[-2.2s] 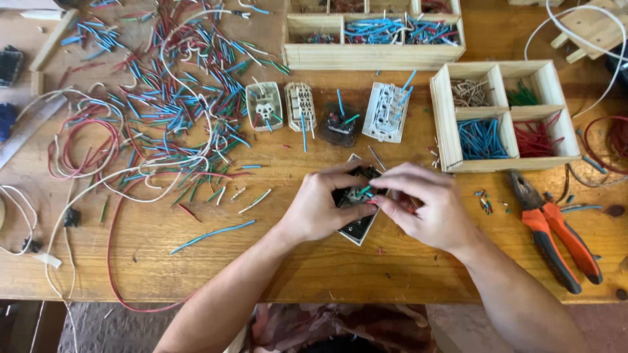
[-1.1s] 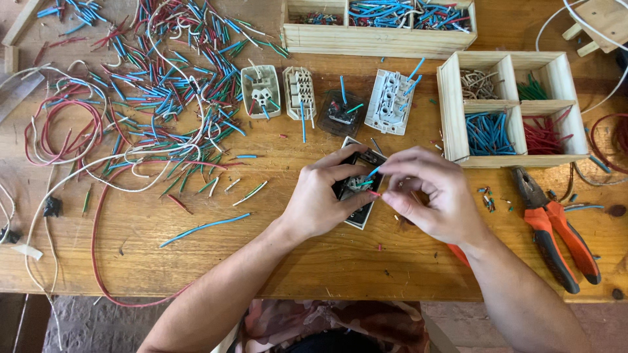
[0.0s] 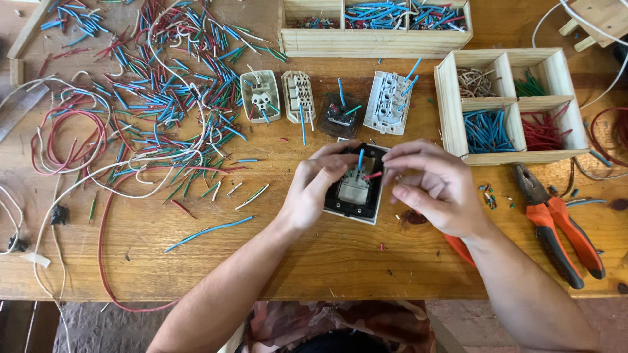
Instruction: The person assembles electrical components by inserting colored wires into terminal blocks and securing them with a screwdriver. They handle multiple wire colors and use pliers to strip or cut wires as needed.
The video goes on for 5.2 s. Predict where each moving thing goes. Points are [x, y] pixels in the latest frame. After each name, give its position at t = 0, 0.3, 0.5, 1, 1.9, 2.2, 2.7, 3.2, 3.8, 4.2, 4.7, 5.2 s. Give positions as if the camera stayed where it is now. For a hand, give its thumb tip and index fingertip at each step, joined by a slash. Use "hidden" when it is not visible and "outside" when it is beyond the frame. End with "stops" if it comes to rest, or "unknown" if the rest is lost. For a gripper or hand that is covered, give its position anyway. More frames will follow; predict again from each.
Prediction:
black-backed socket with white faceplate: [355, 186] [361, 191] [398, 160] [391, 162] [438, 182] [427, 178] [434, 159] [452, 125] [426, 98] [426, 92] [415, 103] [415, 103]
white triple switch block: [389, 103] [389, 103] [389, 103] [389, 103] [389, 103] [389, 103] [389, 103] [380, 100] [375, 98] [370, 95] [366, 97] [364, 97]
short blue wire: [413, 69] [413, 69] [413, 69] [413, 69] [413, 69] [413, 69] [413, 69] [395, 68] [391, 66] [380, 60] [375, 56] [372, 52]
left hand: [342, 169]/[364, 160] [326, 150]/[359, 142] [328, 152]/[355, 146] [366, 176]/[357, 163] [393, 149]/[416, 143] [386, 149]/[409, 144] [387, 128]/[396, 112] [375, 108]/[381, 101] [380, 110]/[378, 94] [376, 113]/[379, 82] [376, 174]/[375, 169] [369, 177]/[370, 175]
right hand: [397, 191]/[384, 168] [385, 185]/[379, 168] [408, 162]/[412, 162] [403, 171]/[403, 168] [423, 200]/[427, 149] [431, 213]/[420, 150] [438, 189]/[433, 139] [451, 156]/[453, 111] [426, 126]/[430, 93] [423, 117]/[433, 65] [376, 121]/[357, 61] [371, 117]/[352, 72]

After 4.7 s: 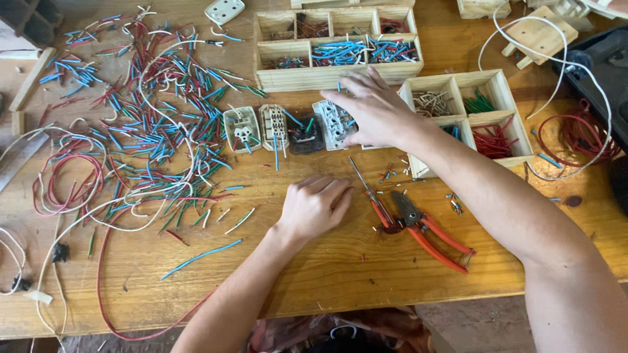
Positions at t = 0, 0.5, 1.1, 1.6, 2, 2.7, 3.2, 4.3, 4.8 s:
white triple switch block: [336, 124] [334, 124] [335, 149] [304, 170] [313, 173] [321, 187] [314, 190] [316, 186] [319, 191]
short blue wire: [339, 89] [337, 86] [332, 115] [328, 143] [343, 147] [322, 162] [308, 170] [331, 188] [330, 188]
short blue wire: hidden hidden [366, 137] [339, 164] [344, 174] [302, 186] [291, 197] [317, 208] [315, 206]
left hand: [350, 191]/[349, 186] [344, 194]/[345, 192] [312, 168]/[331, 153] [311, 169]/[305, 142] [302, 171]/[317, 153] [306, 178]/[328, 157] [306, 169]/[316, 160] [312, 180]/[317, 166] [314, 178]/[323, 166]
right hand: [346, 144]/[325, 94] [342, 141]/[322, 104] [351, 180]/[346, 118] [357, 204]/[351, 150] [350, 201]/[349, 183] [372, 217]/[371, 193] [384, 204]/[371, 188] [372, 206]/[363, 202] [362, 204]/[360, 183]

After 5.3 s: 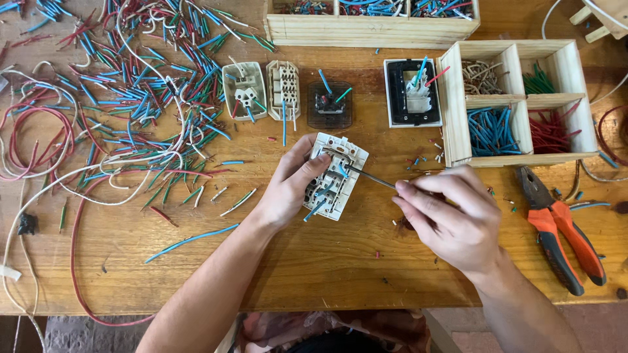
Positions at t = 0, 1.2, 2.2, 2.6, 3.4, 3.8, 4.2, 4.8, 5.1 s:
white triple switch block: [335, 176] [334, 176] [336, 175] [333, 170] [328, 167] [328, 167] [331, 168] [331, 173] [349, 194]
short blue wire: [343, 171] [347, 171] [351, 175] [348, 177] [345, 178] [346, 177] [349, 179] [355, 179] [377, 205]
short blue wire: [325, 191] [325, 191] [334, 191] [333, 194] [331, 194] [333, 194] [335, 195] [346, 197] [366, 220]
left hand: [330, 156]/[341, 142] [329, 159]/[340, 144] [331, 160]/[339, 146] [324, 158]/[329, 142] [321, 159]/[323, 143] [322, 159]/[323, 142] [323, 159]/[325, 143] [332, 165]/[327, 151] [357, 188]/[349, 170]
right hand: [402, 194]/[396, 187] [402, 188]/[396, 182] [396, 190]/[396, 178] [401, 189]/[392, 210] [399, 185]/[398, 177] [406, 177]/[392, 184] [399, 185]/[399, 173] [391, 191]/[394, 181] [381, 204]/[383, 181]

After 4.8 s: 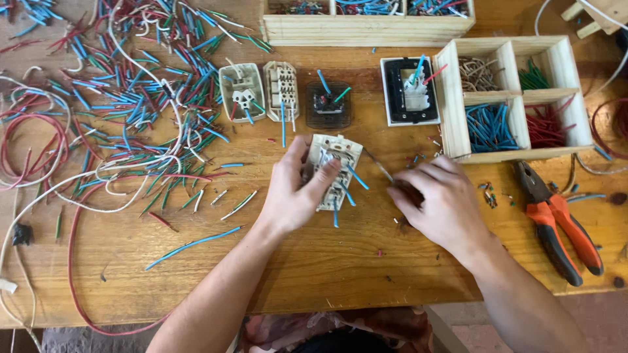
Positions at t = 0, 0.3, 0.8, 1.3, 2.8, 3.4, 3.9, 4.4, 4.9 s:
white triple switch block: [332, 173] [350, 192] [342, 193] stops
short blue wire: [357, 177] [380, 203] [409, 199] [411, 204] [398, 225] [396, 234] [410, 240] [501, 206] hidden
short blue wire: [348, 196] [369, 218] [368, 216] hidden hidden hidden hidden hidden hidden
left hand: [334, 164]/[328, 150] [359, 187]/[351, 169] [354, 183]/[343, 167] [348, 173]/[339, 149] [389, 224]/[387, 217] [378, 223]/[386, 229] [386, 238]/[387, 235] [464, 194]/[481, 189] [472, 190]/[479, 151]
right hand: [392, 189]/[395, 179] [384, 202]/[386, 179] [401, 198]/[399, 196] [401, 208]/[400, 204] [402, 227]/[407, 216] [400, 241]/[398, 233] [409, 247]/[409, 243] [512, 217]/[507, 211] [495, 139]/[502, 131]

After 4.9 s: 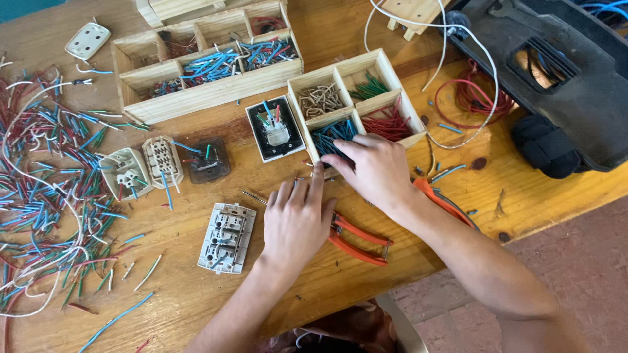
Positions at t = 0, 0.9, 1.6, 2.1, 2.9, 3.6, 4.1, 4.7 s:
white triple switch block: [227, 238] [227, 238] [215, 228] [207, 227] [206, 227] [198, 227] stops
orange and black screwdriver: [265, 202] [282, 229] [263, 259] [252, 261] [249, 251] [235, 257] [246, 250] [245, 251]
short blue wire: hidden [202, 251] [203, 242] [198, 247] [199, 246] [192, 246] [190, 246] [189, 241]
left hand: [334, 199]/[321, 167] [231, 270]/[186, 227] [221, 242]/[192, 219] [216, 241]/[186, 224] [216, 239]/[185, 225] [209, 238]/[176, 225] stops
right hand: [329, 154]/[335, 145] [288, 233]/[274, 218] [272, 262]/[262, 260] [260, 258]/[249, 266] [251, 255]/[252, 244] [246, 256]/[237, 244] [252, 252]/[254, 247] [252, 254]/[255, 245]

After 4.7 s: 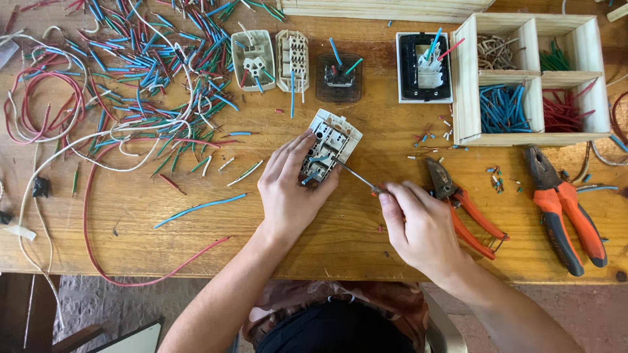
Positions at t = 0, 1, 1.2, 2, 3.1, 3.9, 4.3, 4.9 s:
white triple switch block: [329, 148] [332, 148] [332, 148] [331, 150] [334, 151] [340, 160] [340, 163] [339, 167]
orange and black screwdriver: [380, 191] [384, 197] [380, 194] [382, 191] [373, 194] [394, 186] stops
short blue wire: [320, 159] [321, 162] [322, 162] [321, 160] [324, 163] [341, 173] [366, 167] [428, 201]
left hand: [338, 164]/[315, 137] [340, 165]/[317, 139] [338, 165]/[318, 139] [340, 165]/[317, 138] [339, 167]/[318, 140] [343, 180]/[335, 152] [352, 181]/[333, 147] [408, 213]/[412, 210]
right hand: [381, 197]/[379, 189] [379, 197]/[382, 170] [380, 197]/[372, 185] [390, 195]/[380, 186] [372, 198]/[369, 186] [343, 182]/[335, 164] [360, 174]/[355, 168] [421, 203]/[415, 194]

